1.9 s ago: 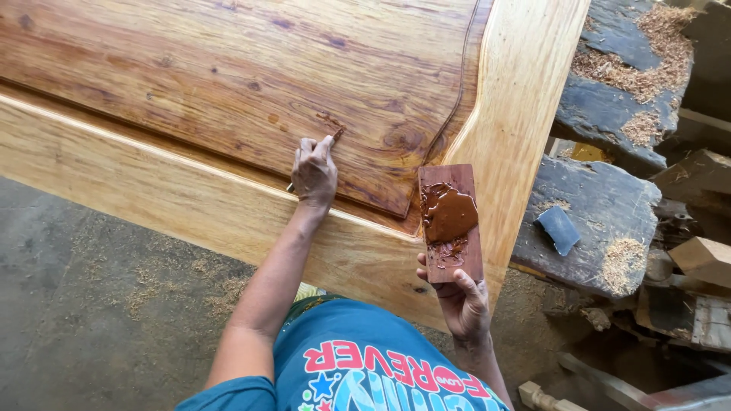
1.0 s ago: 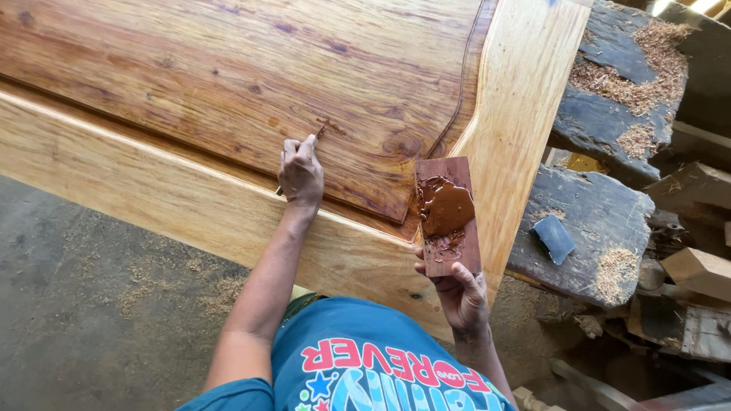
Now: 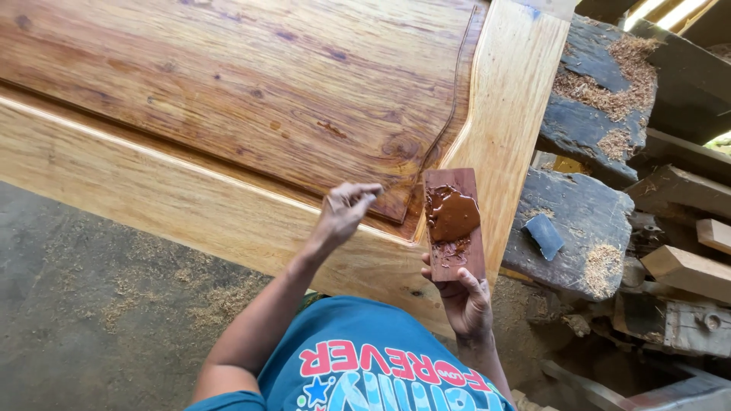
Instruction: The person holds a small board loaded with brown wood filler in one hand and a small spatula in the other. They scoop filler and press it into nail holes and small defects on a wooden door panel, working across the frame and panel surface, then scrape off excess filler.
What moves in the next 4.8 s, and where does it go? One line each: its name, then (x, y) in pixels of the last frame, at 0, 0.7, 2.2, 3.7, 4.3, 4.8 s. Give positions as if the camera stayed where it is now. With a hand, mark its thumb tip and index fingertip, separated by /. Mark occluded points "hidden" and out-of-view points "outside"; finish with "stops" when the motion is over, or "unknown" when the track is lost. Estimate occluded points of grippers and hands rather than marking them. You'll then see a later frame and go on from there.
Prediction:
small reddish wooden board with brown filler: (453, 224) (449, 233) (443, 247) (456, 243) (459, 242) (461, 237)
small thin spatula: (359, 195) (397, 219) (400, 222) (369, 218) (402, 220) (414, 239)
left hand: (371, 200)/(381, 187) (399, 222)/(412, 209) (400, 220)/(405, 208) (375, 219)/(385, 205) (408, 221)/(418, 215) (419, 240)/(428, 233)
right hand: (462, 276)/(467, 247) (456, 281)/(458, 259) (459, 291)/(452, 267) (477, 289)/(459, 270) (484, 290)/(464, 274) (482, 279)/(461, 267)

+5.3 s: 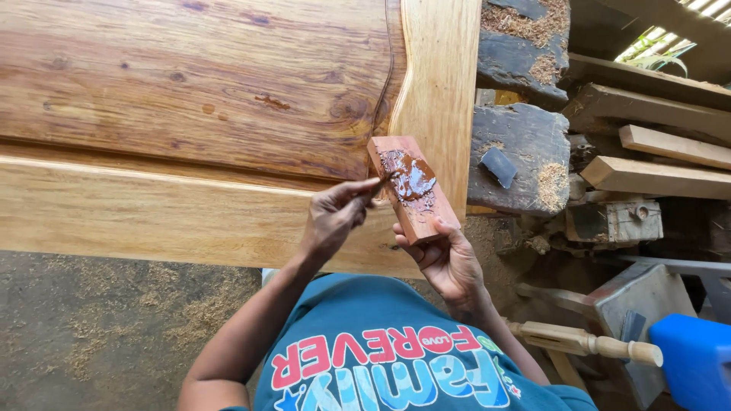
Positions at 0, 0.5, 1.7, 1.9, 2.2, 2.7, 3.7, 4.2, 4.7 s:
small reddish wooden board with brown filler: (413, 188) (415, 187) (410, 195) (411, 195) (406, 193) (399, 192) (470, 182) (475, 183) (475, 178)
small thin spatula: (370, 190) (350, 193) (341, 174) (348, 182) (356, 196) (346, 192) (258, 167) (261, 140) (265, 141)
left hand: (369, 194)/(375, 181) (356, 193)/(376, 179) (344, 173)/(351, 160) (352, 181)/(359, 170) (363, 196)/(371, 186) (355, 188)/(367, 178) (258, 162)/(259, 149) (279, 134)/(283, 120) (282, 133)/(284, 119)
right hand: (440, 220)/(421, 216) (433, 233)/(419, 216) (439, 235)/(420, 226) (440, 234)/(420, 225) (439, 230)/(418, 220) (431, 231)/(412, 220) (478, 231)/(462, 204) (488, 231)/(474, 206) (488, 227)/(475, 201)

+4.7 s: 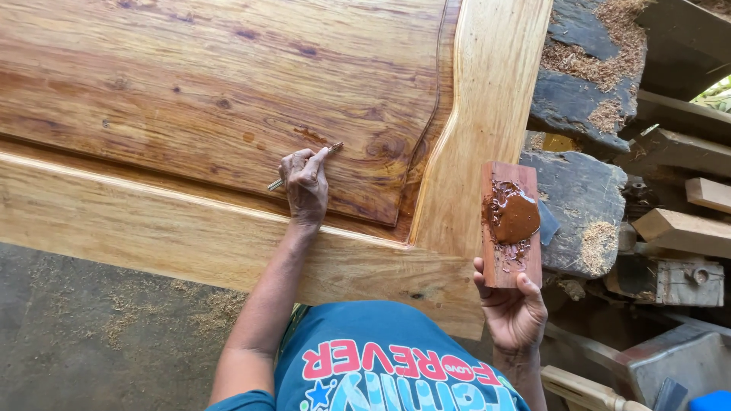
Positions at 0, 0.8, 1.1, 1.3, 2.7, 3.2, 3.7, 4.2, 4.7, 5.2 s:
small reddish wooden board with brown filler: (512, 225) (493, 216) (505, 221) (505, 222) (460, 217) (466, 219) stops
small thin spatula: (306, 166) (264, 143) (266, 140) (269, 142) (281, 154) (265, 144) (268, 150) (262, 149) (266, 141) (267, 140)
left hand: (324, 159)/(327, 147) (276, 128)/(278, 122) (279, 125)/(280, 123) (278, 128)/(282, 127) (283, 149)/(287, 144) (277, 130)/(281, 127) (281, 136)/(285, 134) (274, 134)/(279, 133) (281, 128)/(285, 126) (285, 129)/(289, 129)
right hand: (521, 278)/(509, 247) (503, 274)/(493, 234) (512, 276)/(503, 239) (511, 279)/(502, 241) (475, 269)/(458, 239) (480, 270)/(468, 238) stops

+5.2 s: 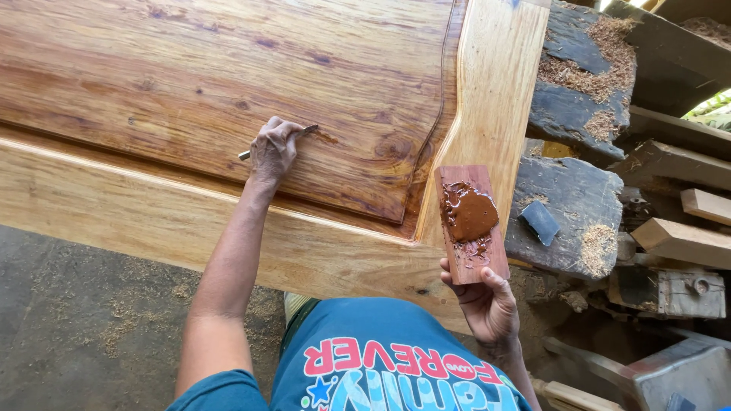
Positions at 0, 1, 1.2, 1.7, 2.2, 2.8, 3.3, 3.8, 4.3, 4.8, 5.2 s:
small reddish wooden board with brown filler: (472, 224) (485, 226) (483, 227) (482, 227) (476, 225) (476, 225) (474, 222) (477, 222) (477, 222) (479, 222) (485, 230)
small thin spatula: (279, 140) (295, 137) (296, 136) (296, 138) (277, 152) (276, 156) (289, 163) (291, 165) (307, 166) (302, 160) (282, 109)
left hand: (297, 130)/(300, 130) (311, 131)/(316, 130) (316, 130)/(319, 132) (313, 132)/(318, 131) (287, 138)/(290, 134) (285, 144)/(288, 137) (300, 150)/(304, 144) (301, 150)/(304, 145) (315, 152)/(320, 148) (313, 144)/(317, 141) (305, 106)/(307, 105)

